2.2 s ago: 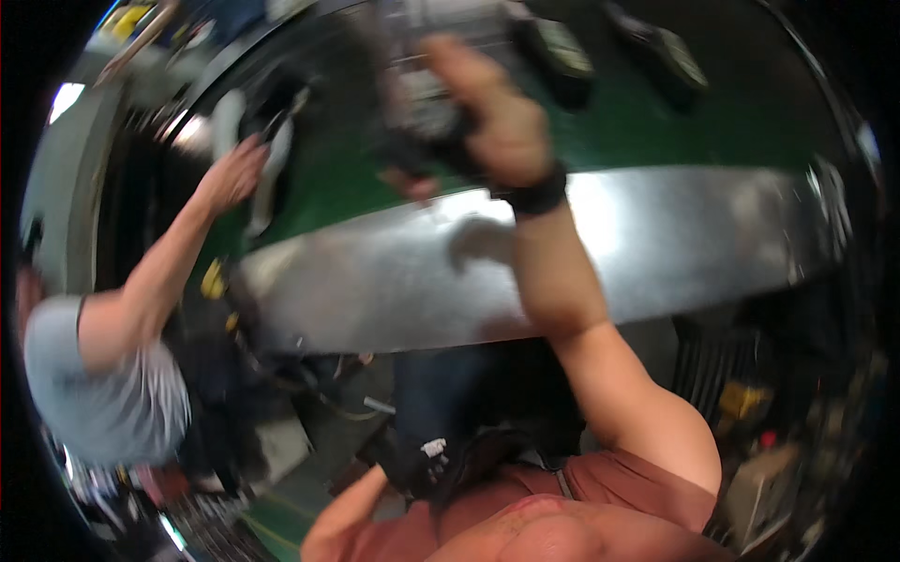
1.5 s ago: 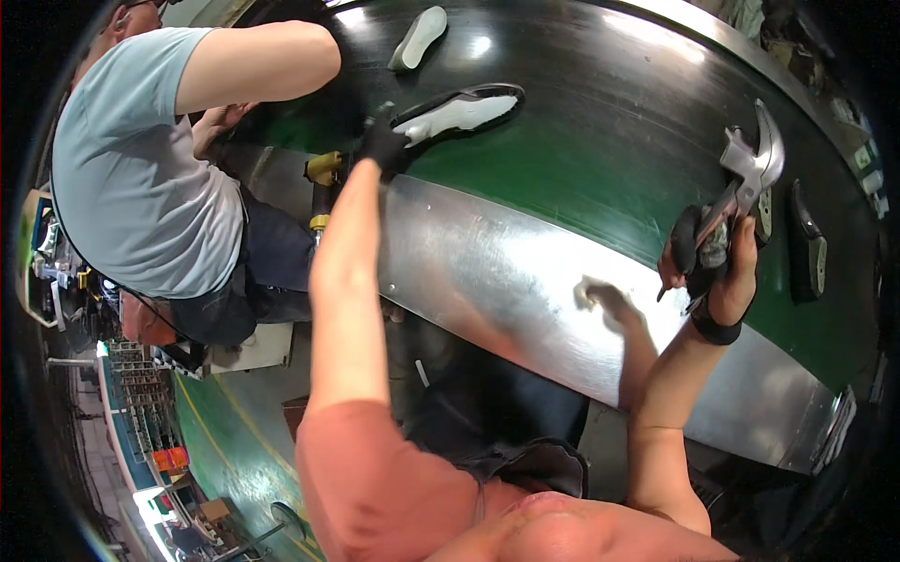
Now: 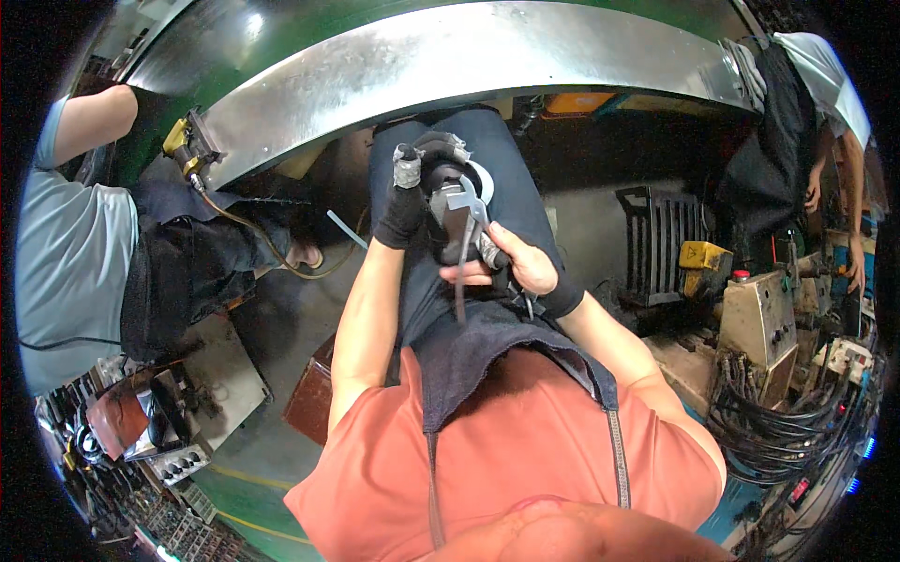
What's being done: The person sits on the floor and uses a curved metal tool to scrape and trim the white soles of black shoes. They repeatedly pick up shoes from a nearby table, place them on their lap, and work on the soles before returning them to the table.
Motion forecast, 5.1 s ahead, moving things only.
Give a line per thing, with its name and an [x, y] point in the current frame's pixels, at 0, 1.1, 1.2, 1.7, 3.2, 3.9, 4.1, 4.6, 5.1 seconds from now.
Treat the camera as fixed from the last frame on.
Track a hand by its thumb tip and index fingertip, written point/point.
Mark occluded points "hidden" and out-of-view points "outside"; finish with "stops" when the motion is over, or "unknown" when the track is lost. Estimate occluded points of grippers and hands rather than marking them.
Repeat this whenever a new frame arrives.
curved metal lasting pliers: [471, 232] [524, 330] [525, 330] [493, 170] [506, 246] [503, 221] [512, 210] [505, 254] [526, 235]
black shoe with white sole: [450, 204] [462, 268] [464, 268] [459, 194] [468, 202] [465, 197] [464, 203] [465, 200] [449, 223]
left hand: [401, 149]/[461, 160] [460, 245]/[471, 233] [462, 249]/[474, 238] [458, 172]/[440, 151] [494, 260]/[454, 242] [489, 227]/[465, 222] [482, 244]/[471, 229] [492, 250]/[444, 222] [458, 266]/[420, 234]
right hand: [497, 221]/[458, 234] [520, 344]/[521, 314] [519, 343]/[521, 313] [495, 156]/[500, 193] [522, 255]/[536, 258] [524, 231]/[536, 226] [528, 219]/[542, 229] [519, 263]/[526, 248] [545, 248]/[555, 240]

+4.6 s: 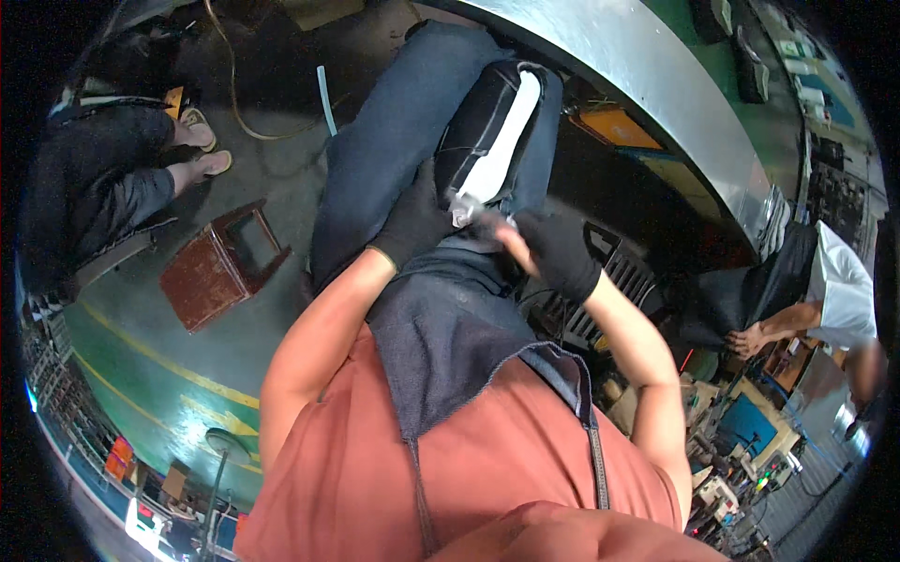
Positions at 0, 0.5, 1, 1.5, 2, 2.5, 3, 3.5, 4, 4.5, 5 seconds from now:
curved metal lasting pliers: [485, 222] [513, 214] [539, 177] [508, 180] [511, 159] [505, 127] [535, 138] [545, 122] [532, 160] [521, 147] [507, 142]
black shoe with white sole: [492, 140] [473, 155] [507, 140] [499, 119] [479, 118] [487, 121] [502, 122] [494, 127] [471, 129] outside [731, 0]
left hand: [466, 207]/[435, 148] [428, 206]/[405, 146] [480, 182]/[457, 126] [469, 153]/[444, 106] [461, 137]/[448, 92] [480, 120]/[484, 108] [492, 117]/[497, 91] [504, 141]/[496, 100] [465, 173]/[458, 121] outside [430, 131]/[448, 118]
right hand: [497, 242]/[510, 230] [526, 240]/[537, 238] [547, 202]/[552, 214] [526, 197]/[542, 204] [524, 182]/[527, 191] [517, 151]/[527, 155] [547, 164]/[555, 173] [552, 148]/[554, 163] [540, 184]/[524, 206] [525, 151]/[502, 161] [512, 156]/[498, 155]

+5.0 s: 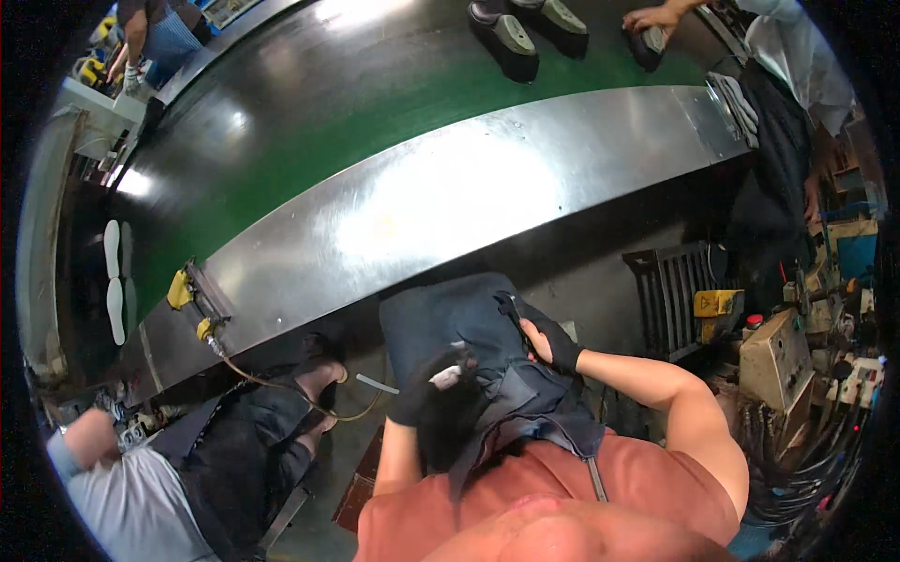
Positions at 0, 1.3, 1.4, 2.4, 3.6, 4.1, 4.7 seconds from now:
black shoe with white sole: hidden hidden hidden hidden [197, 207] [197, 207] [219, 145]
left hand: [458, 375]/[462, 347] [320, 548]/[310, 424] [312, 548]/[304, 421] [308, 535]/[284, 435] [446, 391]/[441, 364] [431, 373]/[411, 349] [255, 169]/[236, 169]
right hand: [522, 323]/[514, 323] [518, 335]/[518, 328] [518, 335]/[519, 331] [517, 322]/[520, 317] [517, 326]/[520, 317] [516, 325]/[508, 305] [513, 307]/[517, 310]

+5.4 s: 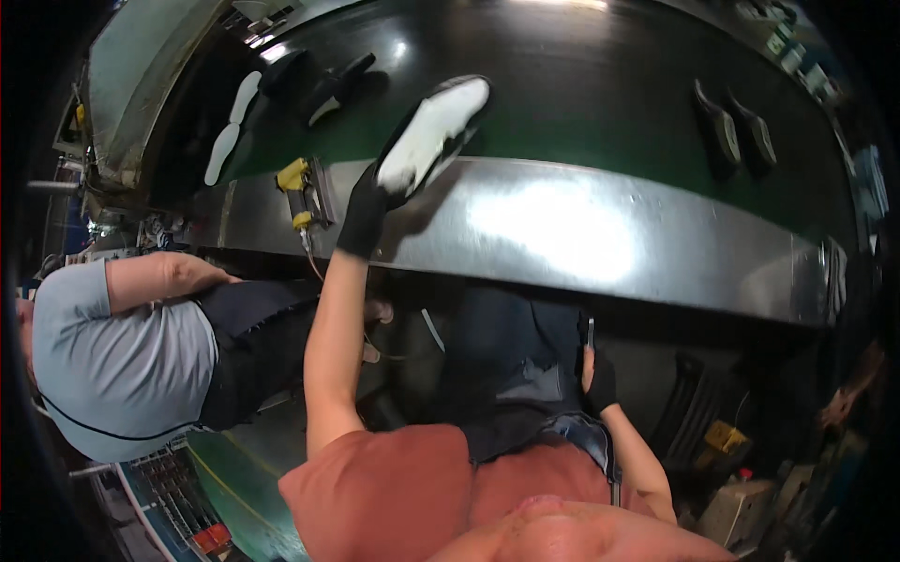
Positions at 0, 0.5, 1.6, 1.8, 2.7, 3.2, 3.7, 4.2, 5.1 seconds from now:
curved metal lasting pliers: [589, 337] [590, 429] [544, 404] [534, 412] [567, 407] [566, 384] [584, 393] [567, 435] [546, 440]
black shoe with white sole: [433, 135] [504, 517] [529, 481] [526, 488] [512, 408] [528, 436] [539, 432] [524, 423] [512, 423]
left hand: [396, 170]/[401, 156] [530, 406]/[537, 382] [526, 335]/[549, 340] [515, 361]/[539, 351] [520, 372]/[524, 358] [527, 398]/[524, 364] [546, 363]/[524, 333] [511, 428]/[513, 406] [538, 431]/[518, 389]
right hand: [588, 347]/[585, 357] [587, 450]/[564, 458] [550, 412]/[527, 425] [531, 439]/[530, 432] [557, 434]/[555, 437] [572, 400]/[583, 406] [594, 411]/[620, 405] [573, 448]/[576, 457] [558, 456]/[572, 446]

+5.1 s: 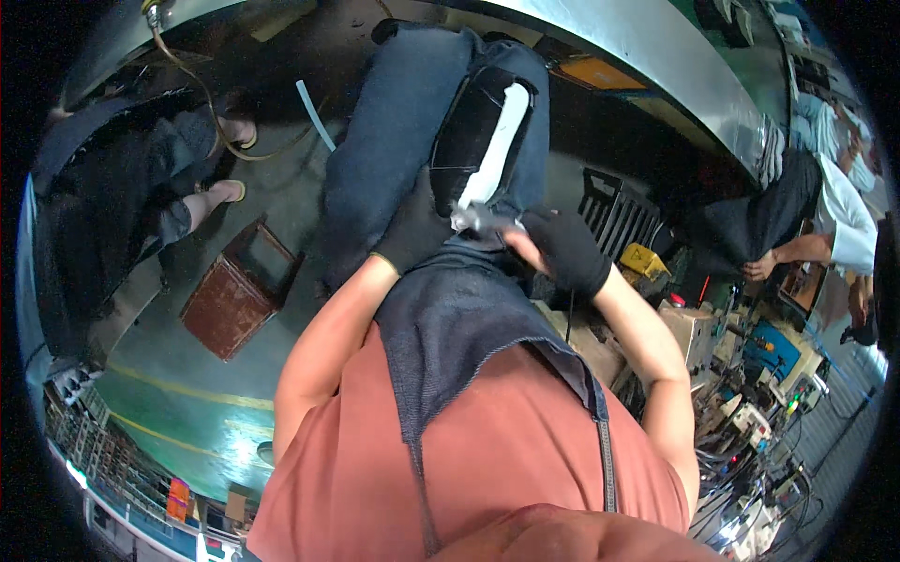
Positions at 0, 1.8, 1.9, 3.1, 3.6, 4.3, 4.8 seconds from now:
curved metal lasting pliers: [488, 222] [524, 185] [527, 189] [543, 178] [571, 163] [500, 197] [473, 178]
black shoe with white sole: [485, 143] [484, 145] [483, 147] [454, 125] [411, 129] [408, 176] [413, 176]
left hand: [471, 214]/[438, 158] [454, 207]/[418, 141] [455, 208]/[418, 141] [429, 121]/[428, 107] [391, 114]/[391, 89] [365, 238]/[335, 192] [371, 236]/[337, 193]
right hand: [511, 243]/[523, 232] [525, 208]/[513, 215] [530, 211]/[516, 216] [556, 200]/[541, 218] [576, 188]/[537, 191] [514, 215]/[486, 248] [484, 207]/[482, 231]

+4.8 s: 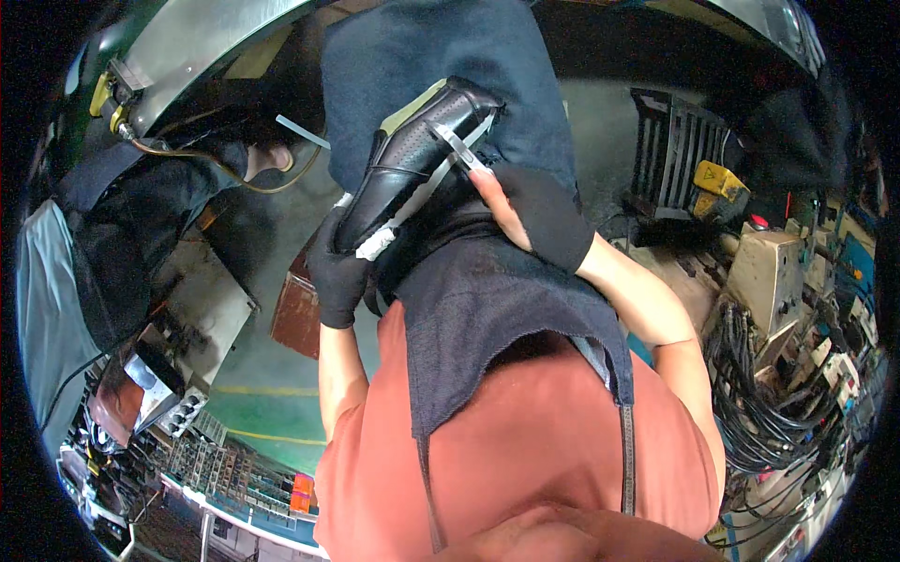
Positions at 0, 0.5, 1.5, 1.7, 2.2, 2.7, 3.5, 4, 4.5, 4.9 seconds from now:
curved metal lasting pliers: [461, 152] [569, 119] [464, 126] [442, 153] [476, 88] [456, 109] [421, 126] [542, 133] [514, 75] [504, 47]
black shoe with white sole: [415, 163] [389, 140] [398, 93] [409, 95] [453, 83] [438, 88] [443, 82] [431, 93] hidden hidden
left hand: [388, 235]/[349, 203] [411, 132]/[364, 80] [425, 129]/[376, 119] [416, 134]/[387, 109] [433, 98]/[418, 77] [453, 130]/[439, 98] [453, 114]/[425, 90] [440, 103]/[414, 67] outside unknown
right hand: [477, 181]/[493, 202] [584, 143]/[570, 183] [480, 154]/[496, 133] [475, 160]/[488, 146] [508, 100]/[530, 91] [498, 115]/[517, 96] [467, 166]/[489, 142] [550, 153]/[547, 175] [519, 86]/[524, 117] [504, 47]/[507, 81]

